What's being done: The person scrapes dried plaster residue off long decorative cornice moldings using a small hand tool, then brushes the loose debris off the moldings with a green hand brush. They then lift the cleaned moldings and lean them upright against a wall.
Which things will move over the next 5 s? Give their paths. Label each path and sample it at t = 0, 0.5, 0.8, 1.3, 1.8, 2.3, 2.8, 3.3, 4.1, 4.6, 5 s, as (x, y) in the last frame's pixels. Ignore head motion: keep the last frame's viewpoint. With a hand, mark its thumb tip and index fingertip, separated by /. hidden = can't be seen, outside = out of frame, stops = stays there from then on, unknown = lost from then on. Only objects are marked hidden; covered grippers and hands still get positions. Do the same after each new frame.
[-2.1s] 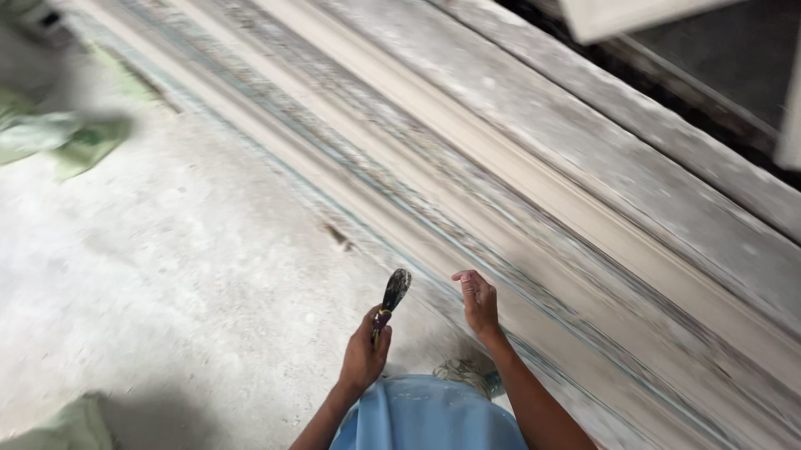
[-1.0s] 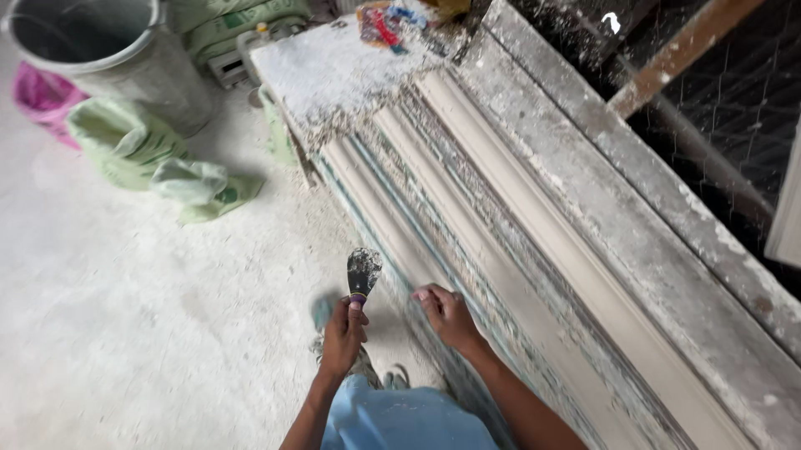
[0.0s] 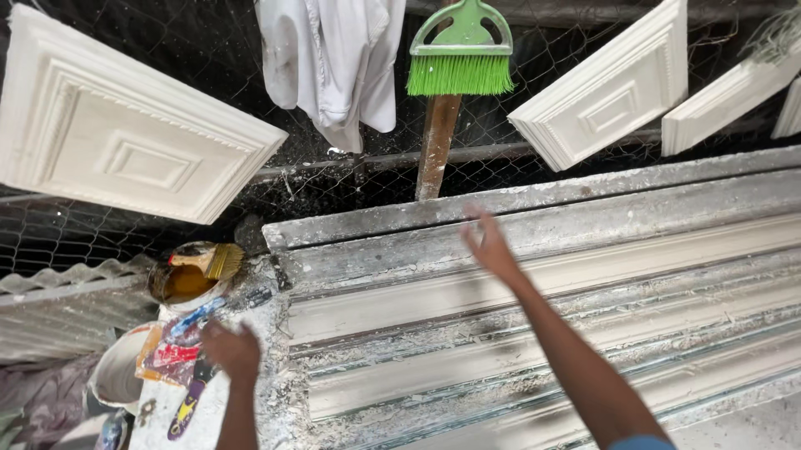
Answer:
green hand brush: (461, 50) (473, 44) (456, 263) (262, 370) (320, 348) (358, 318) (285, 302) (325, 308) (323, 303) (399, 275) (505, 298)
left hand: (243, 314)/(200, 306) (379, 242)/(369, 214) (410, 307)/(389, 272) (280, 390)/(283, 400) (321, 346)/(314, 336) (346, 321)/(340, 304) (295, 311)/(284, 297) (330, 295)/(335, 298) (337, 273)/(321, 279) (414, 265)/(393, 252) (499, 277)/(475, 259)
right hand: (464, 229)/(470, 211) (502, 36)/(507, 43) (479, 245)/(474, 237) (473, 373)/(467, 371) (498, 345)/(491, 340) (477, 325)/(472, 315) (511, 332)/(510, 316) (514, 330)/(518, 315) (582, 307)/(582, 288) (583, 311)/(581, 293) (581, 312)/(579, 294)

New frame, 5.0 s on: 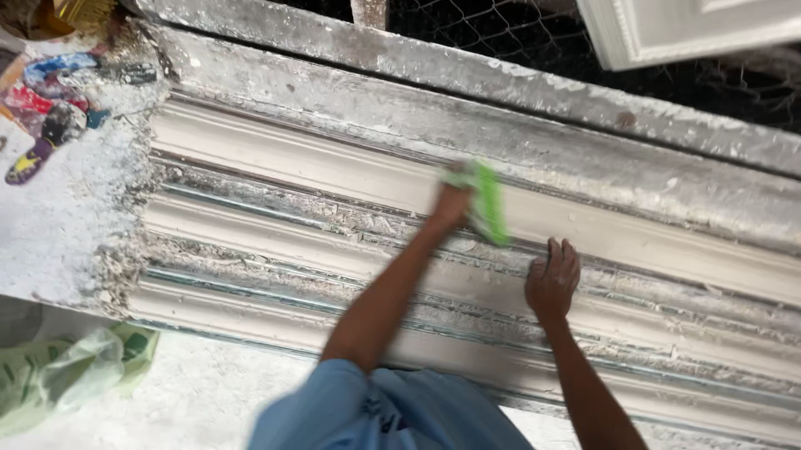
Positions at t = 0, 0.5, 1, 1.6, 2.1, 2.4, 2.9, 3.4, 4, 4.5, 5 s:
green hand brush: (482, 201) (216, 181) (301, 167) (249, 171) (325, 238) (133, 217) (152, 283) (129, 319) (146, 246) (138, 246) (249, 231)
left hand: (469, 177)/(455, 142) (216, 159)/(178, 133) (277, 173)/(253, 150) (251, 165)/(242, 154) (322, 242)/(310, 203) (119, 237)/(124, 210) (120, 305)/(141, 281) (102, 337)/(122, 309) (160, 239)/(120, 203) (167, 240)/(120, 201) (238, 243)/(255, 228)
right hand: (538, 259)/(551, 239) (580, 293)/(596, 277) (546, 238)/(558, 220) (476, 257)/(486, 234) (407, 275)/(417, 253) (364, 296)/(378, 274) (324, 300)/(337, 278) (346, 319)/(358, 297) (354, 330)/(367, 309) (379, 316)/(416, 299) (437, 349)/(461, 338)

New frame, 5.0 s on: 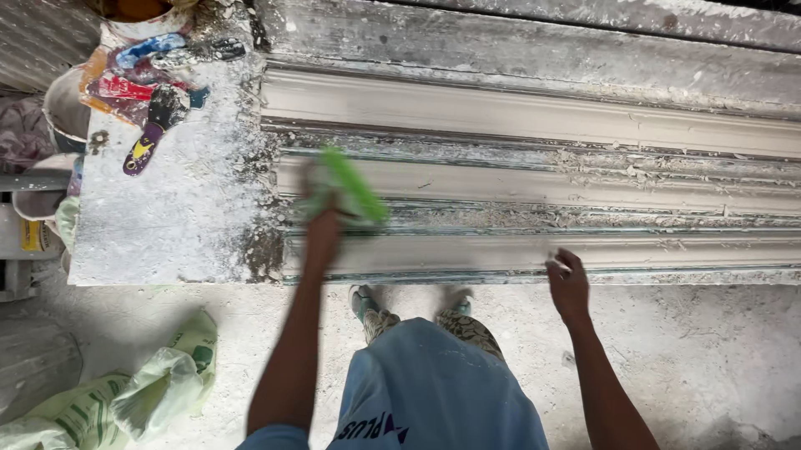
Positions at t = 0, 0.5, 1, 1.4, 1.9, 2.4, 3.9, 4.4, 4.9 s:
green hand brush: (347, 190) (549, 226) (460, 258) (372, 242) (544, 229) (593, 246) (482, 134) (655, 168) (640, 203)
left hand: (343, 200)/(347, 189) (536, 213)/(521, 178) (457, 252)/(439, 223) (387, 245)/(364, 225) (532, 234)/(520, 217) (569, 228)/(545, 200) (489, 137)/(472, 108) (649, 163)/(633, 134) (632, 187)/(611, 172)
right hand: (545, 252)/(555, 243) (577, 221)/(574, 211) (589, 279)/(574, 295) (598, 290)/(585, 291) (615, 283)/(603, 282) (604, 219)/(601, 205) (698, 180)/(696, 166) (714, 154)/(710, 138) (711, 172)/(705, 152)

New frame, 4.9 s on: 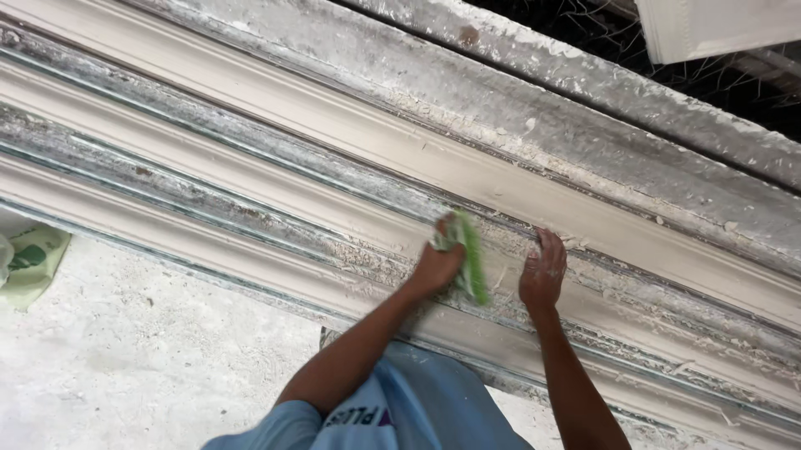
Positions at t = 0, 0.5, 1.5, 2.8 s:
green hand brush: (463, 256) (310, 230) (317, 242) (409, 352)
left hand: (454, 233)/(449, 211) (305, 220)/(295, 193) (301, 249)/(280, 202) (405, 355)/(404, 310)
right hand: (535, 245)/(542, 221) (518, 268)/(530, 246) (540, 321)/(560, 305) (514, 376)/(496, 361)

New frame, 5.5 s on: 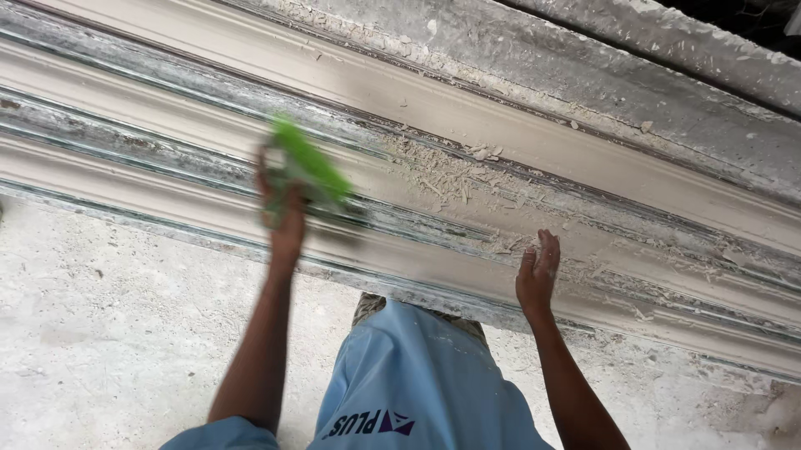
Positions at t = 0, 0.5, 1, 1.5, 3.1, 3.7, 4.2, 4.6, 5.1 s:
green hand brush: (304, 167) (457, 221) (491, 212) (507, 210) (414, 52) (477, 126) (554, 138) (435, 50) (679, 180)
left hand: (309, 184)/(278, 153) (443, 217)/(438, 182) (479, 186)/(470, 162) (500, 191)/(491, 148) (406, 59)/(395, 9) (457, 110)/(451, 83) (568, 105)/(559, 86) (425, 22)/outside (686, 169)/(666, 134)
right hand: (529, 242)/(538, 224) (527, 221)/(549, 203) (526, 200)/(526, 191) (539, 188)/(541, 178) (596, 204)/(614, 188) (590, 216)/(605, 200) (588, 204)/(607, 188) (671, 223)/(658, 224) (724, 194)/(722, 181)

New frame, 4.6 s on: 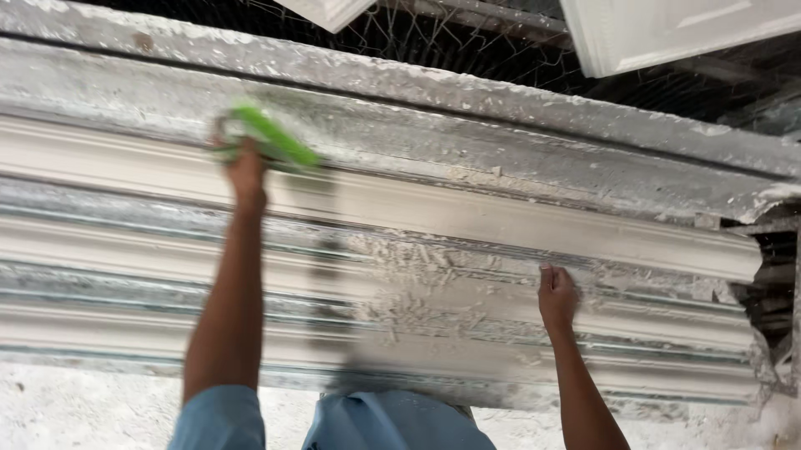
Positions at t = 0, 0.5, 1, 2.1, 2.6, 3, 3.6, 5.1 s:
green hand brush: (267, 139) (536, 218) (350, 347) (506, 264) (386, 258) (320, 241) (314, 258) (404, 331)
left hand: (240, 119)/(210, 102) (534, 208)/(516, 176) (342, 362)/(325, 333) (501, 248)/(495, 220) (384, 249)/(351, 224) (306, 243)/(280, 216) (305, 261)/(271, 232) (399, 325)/(373, 292)
right hand: (547, 256)/(541, 258) (575, 226)/(576, 213) (439, 280)/(422, 277) (543, 278)/(560, 254) (542, 279)/(556, 260) (539, 280)/(556, 257) (578, 301)/(581, 294) (526, 338)/(541, 307)

